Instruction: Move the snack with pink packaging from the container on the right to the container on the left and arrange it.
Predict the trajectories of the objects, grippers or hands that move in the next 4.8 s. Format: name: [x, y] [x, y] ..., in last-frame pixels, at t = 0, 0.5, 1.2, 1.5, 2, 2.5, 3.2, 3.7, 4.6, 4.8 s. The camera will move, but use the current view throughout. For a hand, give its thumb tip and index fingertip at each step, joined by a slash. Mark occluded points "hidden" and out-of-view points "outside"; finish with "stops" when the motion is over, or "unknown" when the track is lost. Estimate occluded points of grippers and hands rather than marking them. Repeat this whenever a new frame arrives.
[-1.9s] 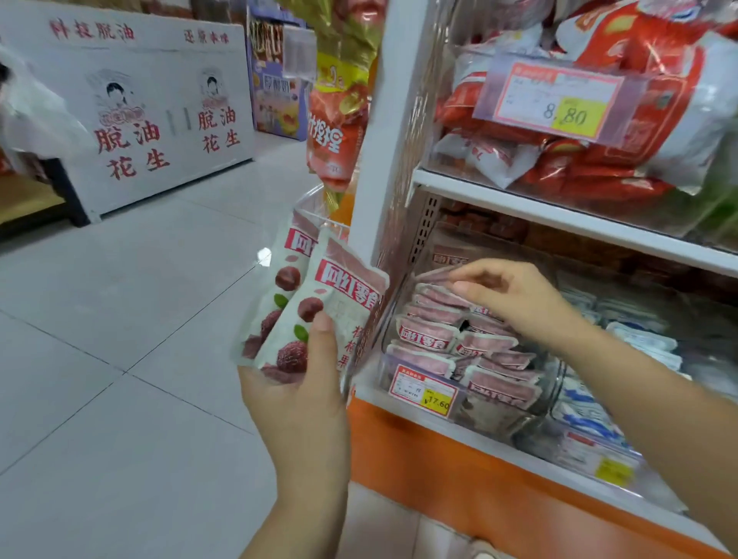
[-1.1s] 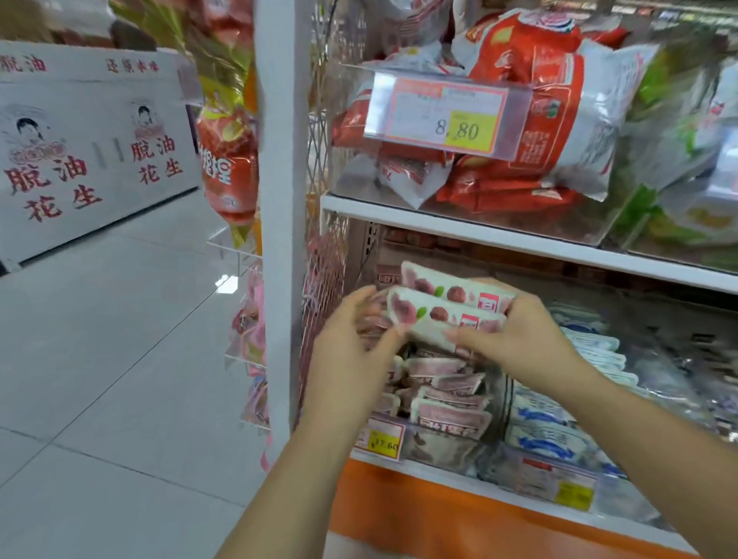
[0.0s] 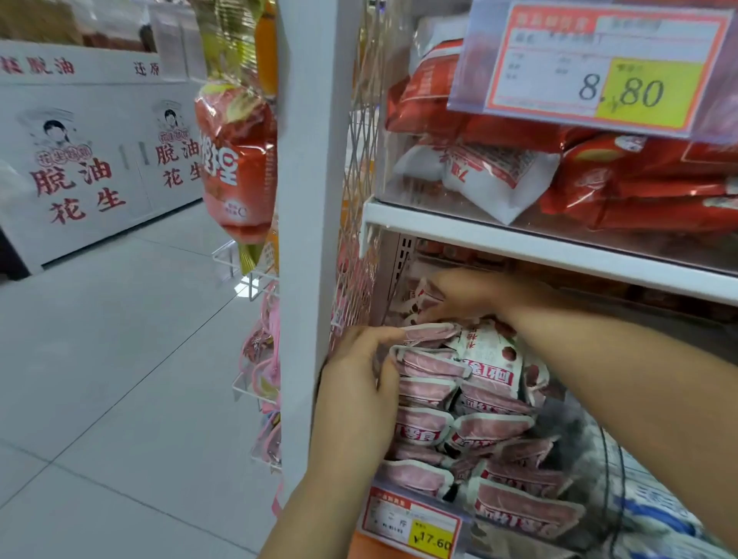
pink bayberry snack packet: [535, 378] [535, 378] [535, 378] [535, 378] [535, 378] [535, 378] [594, 396] outside outside outside
pink bayberry snack packet: [489, 357] [489, 357] [489, 357] [489, 357] [489, 357] [489, 357] [527, 354] [554, 345] [642, 371] [530, 367]
left hand: [390, 354]/[412, 330] [387, 353]/[413, 330] [392, 355]/[408, 332] [392, 353]/[408, 329] [395, 355]/[409, 333] [394, 355]/[413, 335] [499, 373]/[506, 350] [552, 369]/[545, 347] [617, 369]/[636, 353] [530, 334]/[525, 291]
right hand: [414, 317]/[428, 300] [435, 260]/[434, 271] [483, 272]/[476, 274] [471, 261]/[489, 282] [491, 263]/[478, 263] [436, 296]/[407, 290] [546, 388]/[518, 366] [671, 402]/[676, 406] [709, 406]/[707, 389] [693, 397]/[689, 378]

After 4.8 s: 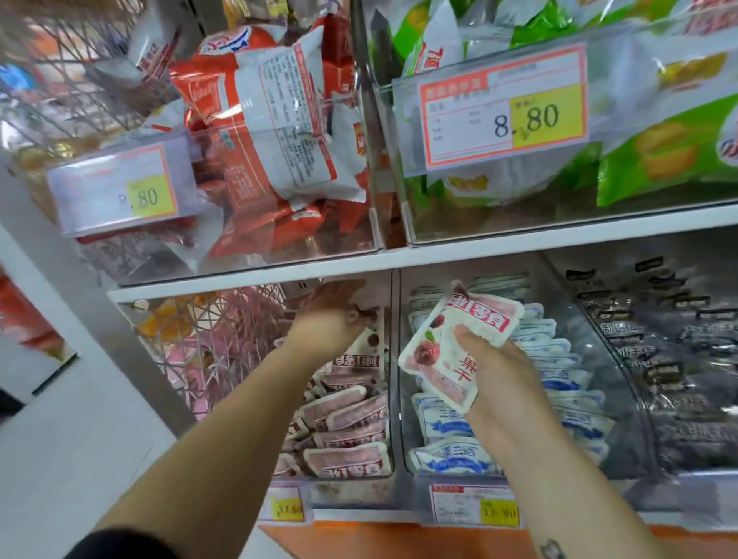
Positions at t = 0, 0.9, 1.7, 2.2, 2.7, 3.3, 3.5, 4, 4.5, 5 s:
pink bayberry snack packet: [459, 346] [406, 357] [437, 331] [443, 322] [408, 338] [439, 308] [435, 305] [435, 306] [436, 300] [399, 346]
pink bayberry snack packet: [360, 343] [373, 332] [413, 336] [403, 333] hidden hidden hidden hidden hidden hidden
pink bayberry snack packet: hidden hidden [370, 326] [342, 307] [379, 323] hidden hidden hidden hidden hidden
pink bayberry snack packet: hidden hidden hidden [372, 339] [372, 344] [373, 349] [373, 349] [369, 319] [361, 302] [345, 333]
left hand: [368, 314]/[362, 279] [374, 340]/[383, 350] [369, 331]/[372, 290] [341, 279]/[335, 282] [390, 279]/[429, 308] [365, 325]/[366, 323] [370, 333]/[370, 334] [390, 322]/[374, 326] [368, 314]/[348, 297] [334, 365]/[333, 310]
right hand: [449, 327]/[445, 314] [420, 324]/[413, 314] [454, 310]/[467, 295] [441, 313]/[429, 303] [423, 318]/[400, 306] [450, 302]/[451, 293] [445, 303]/[447, 292] [444, 305]/[446, 292] [453, 294]/[446, 292] [428, 311]/[406, 311]

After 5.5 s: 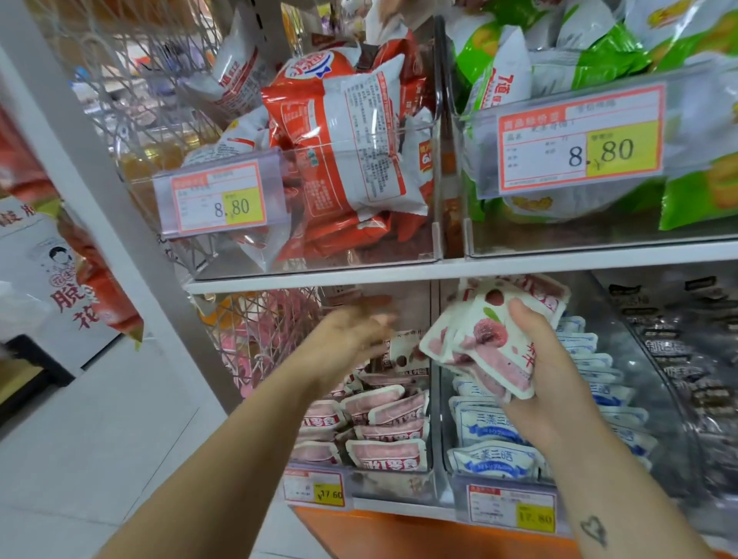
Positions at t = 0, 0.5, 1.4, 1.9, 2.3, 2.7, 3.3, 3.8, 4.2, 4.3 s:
pink bayberry snack packet: [400, 352] [404, 349] [401, 310] [388, 317] [385, 328] [380, 299] [380, 299] [380, 299] hidden hidden
pink bayberry snack packet: hidden hidden [408, 359] [408, 359] [408, 359] [418, 355] [414, 349] [405, 331] stops
left hand: [388, 322]/[388, 306] [401, 344]/[405, 324] [390, 316]/[392, 300] [387, 310]/[402, 303] [395, 308]/[403, 302] [424, 385]/[411, 347] [405, 359]/[413, 329] [368, 313]/[383, 300] [380, 300]/[379, 289] [379, 305]/[391, 295]
right hand: [501, 303]/[476, 303] [507, 300]/[489, 291] [507, 302]/[488, 290] [504, 302]/[486, 290] [504, 303]/[484, 291] stops

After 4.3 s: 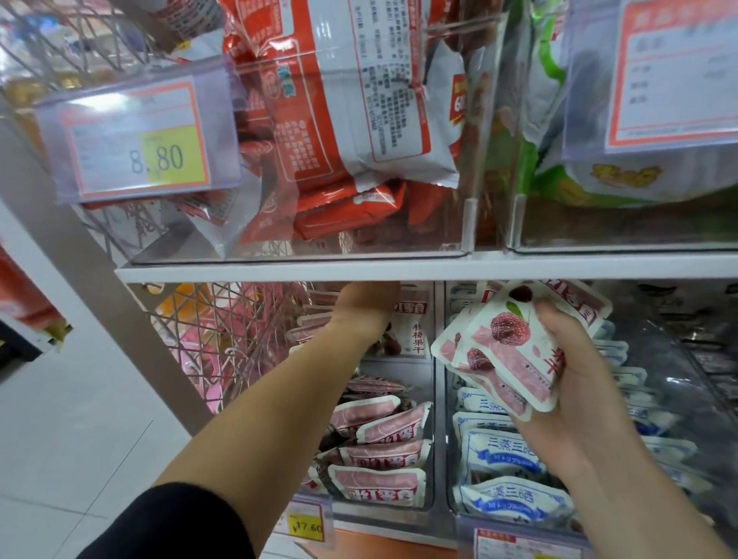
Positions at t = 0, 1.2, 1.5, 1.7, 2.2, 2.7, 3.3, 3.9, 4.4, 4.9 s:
pink bayberry snack packet: [521, 342] [452, 382] [468, 376] [516, 363] [538, 349] [532, 349] [520, 351] [429, 355] [378, 361] [392, 345]
pink bayberry snack packet: [459, 352] [367, 352] [371, 365] [344, 318] [394, 315] [404, 335] [393, 350] [393, 350] hidden hidden
pink bayberry snack packet: [406, 324] hidden hidden [413, 353] [413, 353] hidden hidden hidden hidden hidden
left hand: [373, 294]/[386, 283] [402, 364]/[398, 343] [394, 373]/[388, 340] [349, 310]/[330, 312] [399, 336]/[388, 275] [396, 329]/[407, 290] [389, 323]/[398, 320] [354, 404]/[361, 371] [329, 410]/[347, 400] [337, 404]/[392, 370]
right hand: [528, 305]/[501, 290] [447, 357]/[418, 339] [461, 357]/[432, 329] [500, 330]/[494, 313] [532, 310]/[518, 297] [523, 317]/[506, 299] [505, 320]/[496, 304] [423, 341]/[435, 323] [384, 373]/[378, 315] [386, 364]/[394, 353]

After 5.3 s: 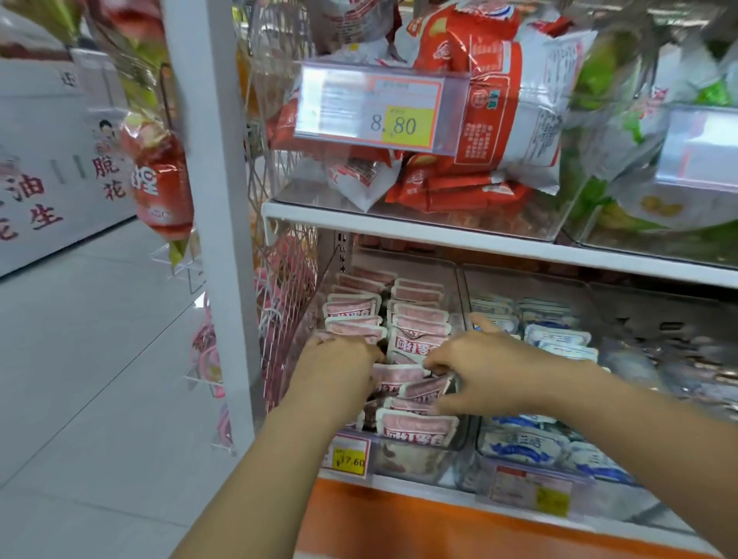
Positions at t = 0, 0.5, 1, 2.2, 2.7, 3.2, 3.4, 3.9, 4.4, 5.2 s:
pink bayberry snack packet: [424, 388] [422, 394] [420, 393] [394, 379] [394, 377] [412, 381] [415, 379] [440, 325] [447, 378] [399, 404]
left hand: [375, 367]/[387, 351] [388, 362]/[406, 361] [413, 368]/[416, 366] [334, 405]/[353, 364] [331, 397]/[357, 351] [332, 392]/[365, 354] [391, 388]/[404, 370] [402, 378]/[412, 347] [403, 391]/[406, 348] [373, 380]/[392, 388]
right hand: [423, 391]/[421, 367] [426, 408]/[425, 373] [425, 411]/[410, 394] [404, 344]/[413, 357] [397, 369]/[418, 365] [428, 354]/[437, 353] [423, 381]/[445, 369] [458, 318]/[495, 334] [460, 364]/[513, 374] [421, 414]/[435, 424]

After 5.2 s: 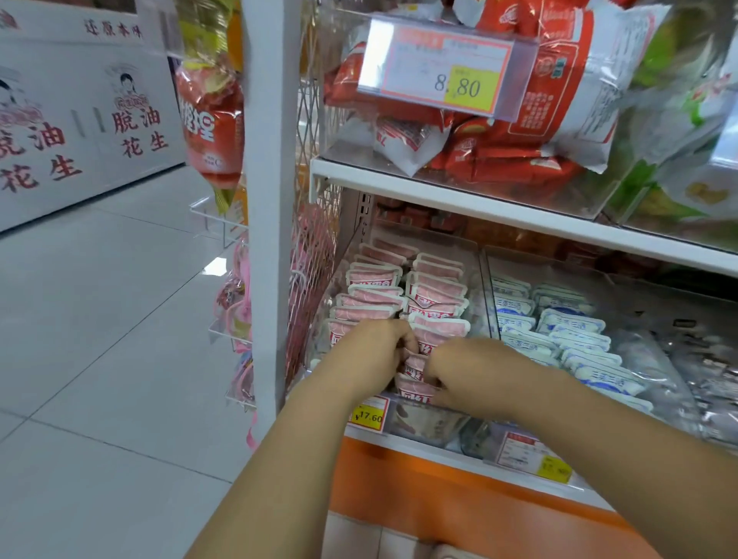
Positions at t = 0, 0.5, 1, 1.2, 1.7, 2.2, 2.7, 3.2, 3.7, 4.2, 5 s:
left hand: [394, 345]/[412, 353] [369, 317]/[387, 305] [359, 335]/[375, 314] [350, 343]/[371, 326] [403, 365]/[394, 348] [428, 347]/[436, 344] [414, 343]/[429, 356] [440, 357]/[448, 345] [425, 367]/[438, 351] [435, 380]/[445, 362] [465, 351]/[461, 315]
right hand: [438, 379]/[452, 389] [428, 327]/[415, 333] [379, 312]/[388, 320] [366, 317]/[373, 324] [474, 327]/[461, 314] [446, 406]/[447, 402] [452, 374]/[446, 382] [452, 403]/[448, 392] [452, 391]/[453, 392] [456, 417]/[458, 418] [487, 342]/[483, 314]

